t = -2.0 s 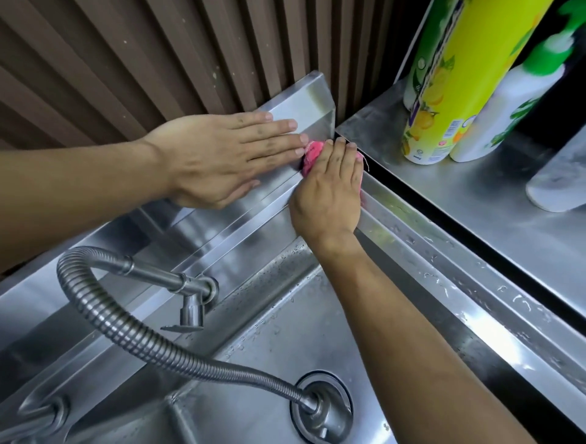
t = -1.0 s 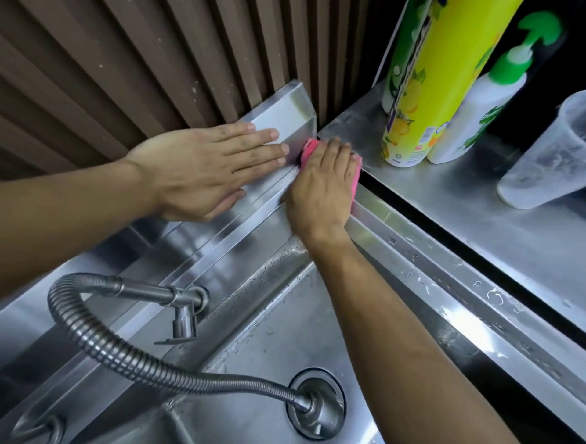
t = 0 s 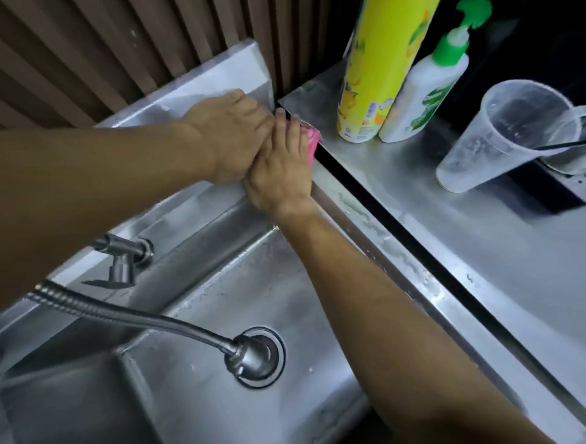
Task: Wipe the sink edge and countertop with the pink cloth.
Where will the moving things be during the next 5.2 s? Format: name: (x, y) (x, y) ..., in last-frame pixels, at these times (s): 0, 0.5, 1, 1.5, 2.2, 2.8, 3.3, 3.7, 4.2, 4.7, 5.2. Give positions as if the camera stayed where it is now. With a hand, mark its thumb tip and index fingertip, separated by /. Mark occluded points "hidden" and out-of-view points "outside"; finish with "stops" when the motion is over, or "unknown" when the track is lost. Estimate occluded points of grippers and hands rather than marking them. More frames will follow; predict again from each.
pink cloth: (307, 142) (325, 171) (326, 189) (356, 217) (407, 276) (422, 293) (470, 364) outside outside outside (520, 436)
left hand: (263, 150)/(277, 117) (275, 173)/(278, 137) (281, 168)/(293, 133) (283, 170)/(297, 134) (343, 230)/(363, 192) (382, 275)/(402, 239) (383, 279)/(404, 241) (446, 334)/(455, 283) (450, 337)/(454, 284) (447, 334)/(451, 284) (445, 333)/(444, 282)
right hand: (253, 157)/(276, 123) (288, 183)/(318, 150) (298, 206)/(322, 170) (327, 230)/(350, 195) (374, 292)/(394, 248) (410, 323)/(413, 268) (466, 397)/(450, 331) outside/(487, 417) outside outside outside/(504, 398)

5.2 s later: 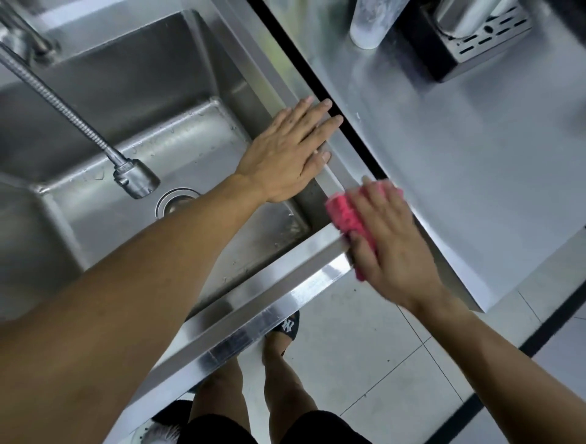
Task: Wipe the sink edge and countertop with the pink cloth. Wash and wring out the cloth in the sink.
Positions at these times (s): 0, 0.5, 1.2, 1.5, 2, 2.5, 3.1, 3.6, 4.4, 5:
pink cloth: (357, 215) (298, 161) (162, 218) (124, 191) (148, 201) (163, 235) (164, 227) (179, 233) (171, 245) (120, 178)
metal faucet lever handle: (13, 46) (13, 46) (13, 46) (13, 46) outside outside outside outside outside outside
left hand: (324, 150)/(333, 113) (246, 191)/(230, 134) (143, 217)/(130, 198) (38, 154)/(43, 157) outside/(26, 76) (35, 132)/(90, 174) (147, 205)/(158, 215) (156, 206)/(165, 212) (150, 218)/(161, 235) outside/(12, 66)
right hand: (354, 233)/(352, 189) (303, 144)/(278, 129) (187, 212)/(160, 188) (167, 178)/(104, 158) (181, 188)/(145, 179) (191, 215)/(157, 216) (157, 197)/(165, 202) (165, 203)/(165, 208) (165, 234)/(166, 222) (141, 166)/(112, 152)

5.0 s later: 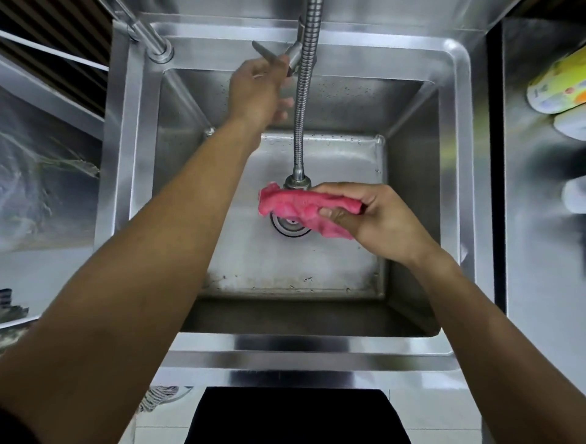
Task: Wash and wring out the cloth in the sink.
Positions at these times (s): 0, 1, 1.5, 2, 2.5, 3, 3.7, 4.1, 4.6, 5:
pink cloth: (307, 209) (291, 247) (312, 258) (297, 232) (292, 246) (325, 227) (306, 247) (303, 250) (302, 259) (304, 256)
metal faucet lever handle: (269, 55) (287, 58) stops
left hand: (289, 54)/(278, 66) (295, 260)/(309, 254) (296, 232)/(311, 224) (278, 237)/(274, 234) (297, 269)/(290, 261) (293, 213)/(301, 204) (297, 263)/(290, 261) (300, 276)/(291, 267) (304, 285)/(294, 275) (307, 282)/(297, 274)
right hand: (327, 211)/(313, 186) (313, 236)/(318, 220) (312, 263)/(286, 261) (301, 250)/(306, 246) (307, 238)/(305, 226) (329, 237)/(300, 251) (308, 250)/(314, 243) (306, 247)/(309, 237) (306, 253)/(305, 241) (309, 251)/(307, 239)

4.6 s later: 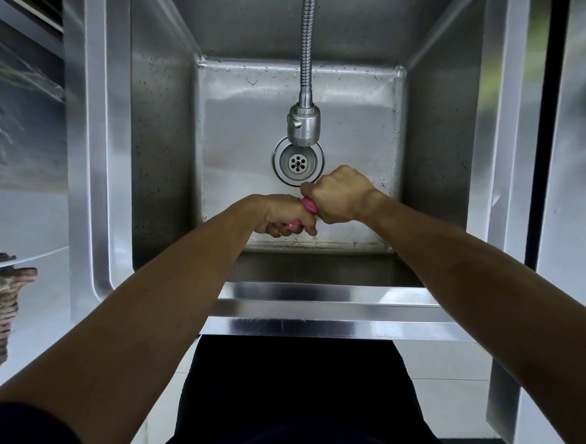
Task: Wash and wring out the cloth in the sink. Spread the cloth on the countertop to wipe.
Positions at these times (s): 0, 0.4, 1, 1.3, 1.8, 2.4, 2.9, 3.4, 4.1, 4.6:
pink cloth: (308, 207) (310, 203) (310, 209) (318, 189) (328, 184) (317, 201) (316, 192) (306, 187) (373, 190) outside
left hand: (309, 235)/(299, 224) (312, 231)/(302, 222) (314, 238)/(305, 232) (310, 220)/(301, 213) (297, 185)/(310, 156) (314, 188)/(315, 197) (319, 168)/(310, 159) (274, 158)/(257, 155) (330, 136)/(352, 103) outside
right hand: (311, 201)/(311, 188) (315, 198)/(313, 185) (317, 206)/(315, 194) (320, 188)/(327, 173) (330, 199)/(335, 203) (338, 208)/(327, 161) (331, 165)/(322, 146) (342, 182)/(345, 157) (453, 186)/(473, 164) outside

